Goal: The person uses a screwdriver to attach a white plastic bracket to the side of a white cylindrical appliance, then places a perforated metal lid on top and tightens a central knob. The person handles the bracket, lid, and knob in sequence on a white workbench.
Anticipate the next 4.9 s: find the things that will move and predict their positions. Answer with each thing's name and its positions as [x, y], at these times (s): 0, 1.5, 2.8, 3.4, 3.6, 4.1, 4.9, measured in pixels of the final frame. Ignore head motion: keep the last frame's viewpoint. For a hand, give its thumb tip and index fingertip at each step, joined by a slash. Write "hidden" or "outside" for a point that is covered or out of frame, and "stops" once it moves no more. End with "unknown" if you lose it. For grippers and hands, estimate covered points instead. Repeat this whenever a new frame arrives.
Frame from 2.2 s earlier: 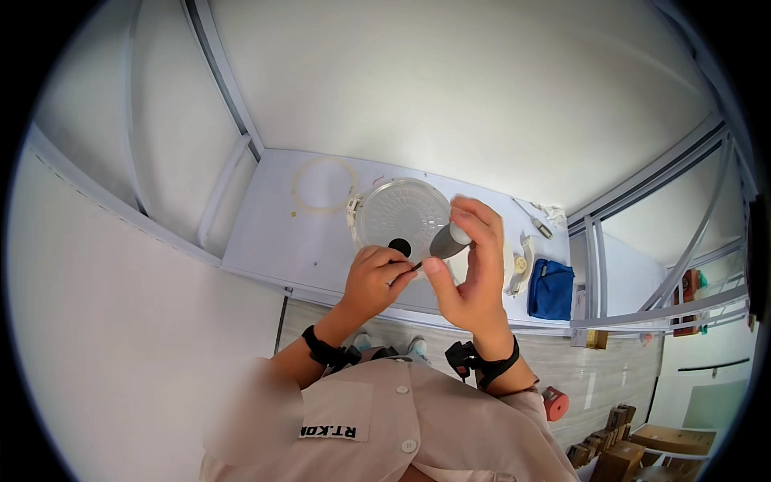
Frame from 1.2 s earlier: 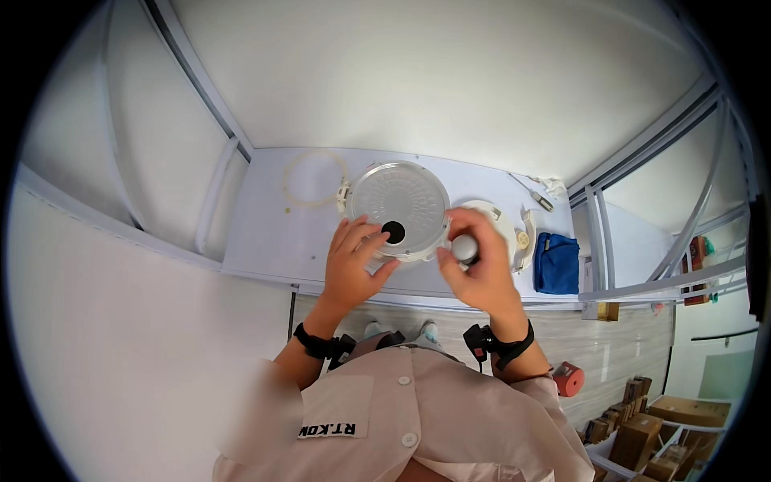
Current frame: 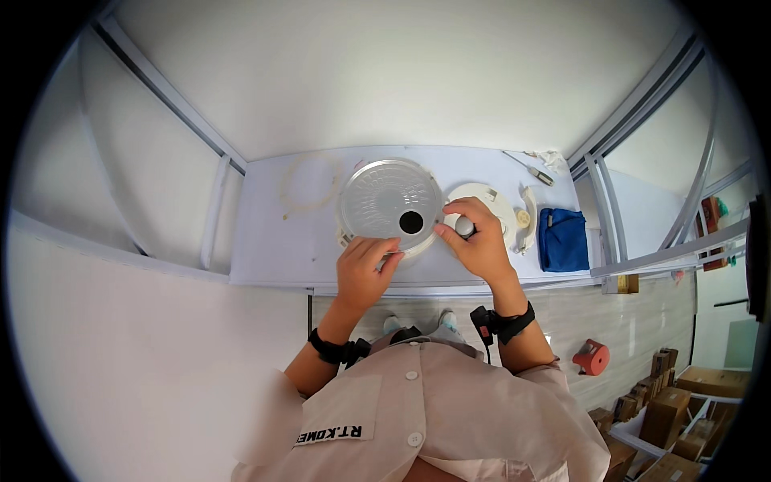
large gray-handled screwdriver: [460, 225] [565, 245] [530, 233] [527, 232] [523, 234] [532, 232] [456, 221]
left hand: [397, 254]/[396, 243] [484, 240]/[479, 241] [441, 236]/[448, 235] [432, 231]/[437, 227] [427, 231]/[432, 227] [445, 247]/[443, 241] [400, 266]/[399, 249]
right hand: [440, 230]/[448, 211] [577, 235]/[575, 232] [565, 226]/[565, 219] [562, 234]/[564, 222] [557, 238]/[560, 222] [572, 221]/[571, 209] [466, 201]/[484, 186]

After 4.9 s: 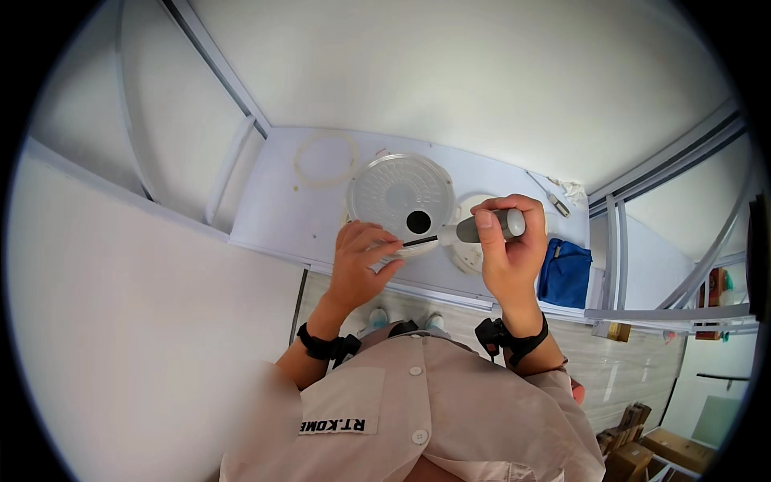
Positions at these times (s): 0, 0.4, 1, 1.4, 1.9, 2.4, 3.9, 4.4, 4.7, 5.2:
large gray-handled screwdriver: [461, 231] [451, 233] [438, 236] [422, 231] [427, 221] [430, 229] [422, 245] [429, 242] [426, 239] [426, 233]
right hand: [475, 214]/[497, 203] [450, 215]/[476, 202] [418, 224]/[453, 210] [396, 242]/[416, 186] [403, 232]/[435, 165] [407, 244]/[433, 191] [398, 263]/[405, 224] [401, 256]/[422, 224] [411, 251]/[419, 206] [405, 249]/[421, 201]

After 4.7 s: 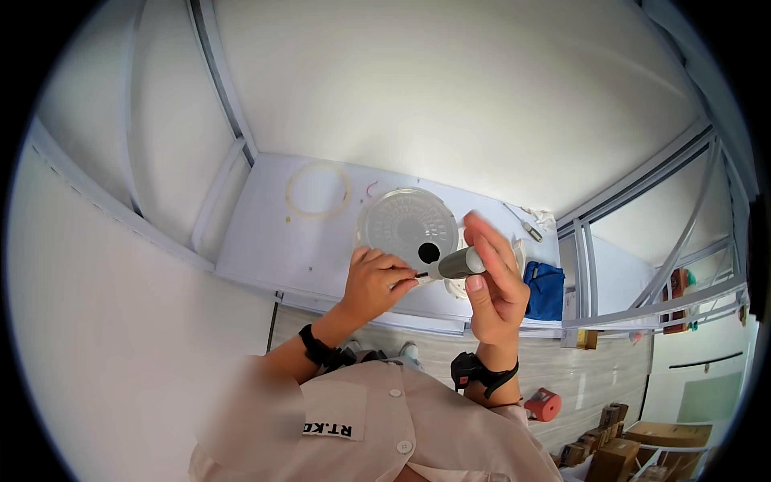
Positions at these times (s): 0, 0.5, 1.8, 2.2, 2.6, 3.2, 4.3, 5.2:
large gray-handled screwdriver: [449, 266] [449, 261] [450, 260] [443, 262] [450, 258] [445, 255] [520, 247] [573, 291]
left hand: [414, 283]/[412, 277] [415, 283]/[412, 277] [411, 282]/[411, 277] [413, 280]/[410, 276] [412, 281]/[410, 276] [411, 279]/[410, 276] [408, 275]/[409, 268] [464, 279]/[462, 274]
right hand: [456, 276]/[470, 237] [449, 275]/[468, 232] [445, 260]/[486, 236] [440, 276]/[460, 234] [443, 261]/[474, 226] [430, 264]/[461, 228] [499, 262]/[531, 205] [562, 302]/[575, 276]

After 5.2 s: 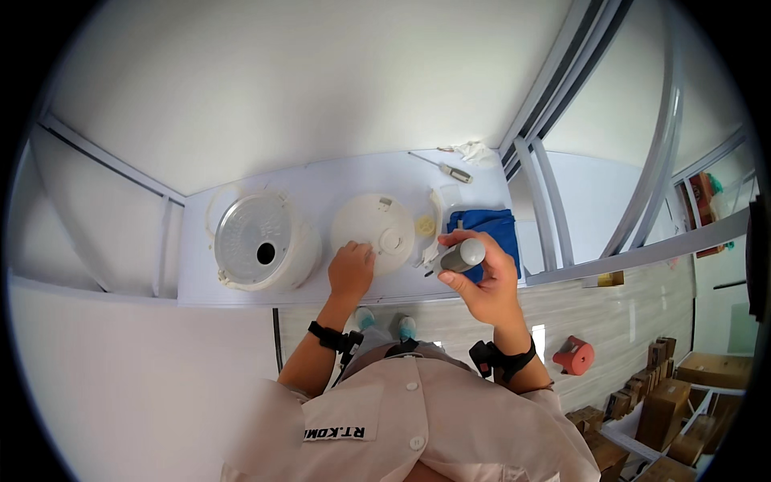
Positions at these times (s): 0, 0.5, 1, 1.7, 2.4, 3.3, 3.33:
large gray-handled screwdriver: [454, 258] [467, 254] [452, 235] [436, 227] [425, 233] [338, 234] [328, 237]
small screw: hidden hidden [374, 244] [351, 241] [345, 250] hidden hidden
left hand: [371, 255]/[369, 250] [385, 251]/[381, 253] [363, 242]/[365, 240] [341, 244]/[350, 235] [337, 252]/[345, 245] [286, 270]/[280, 266] [279, 271]/[273, 267]
right hand: [439, 277]/[451, 234] [455, 268]/[472, 233] [459, 250]/[489, 212] [445, 242]/[477, 197] [434, 243]/[487, 186] [353, 238]/[373, 174] [341, 240]/[359, 177]

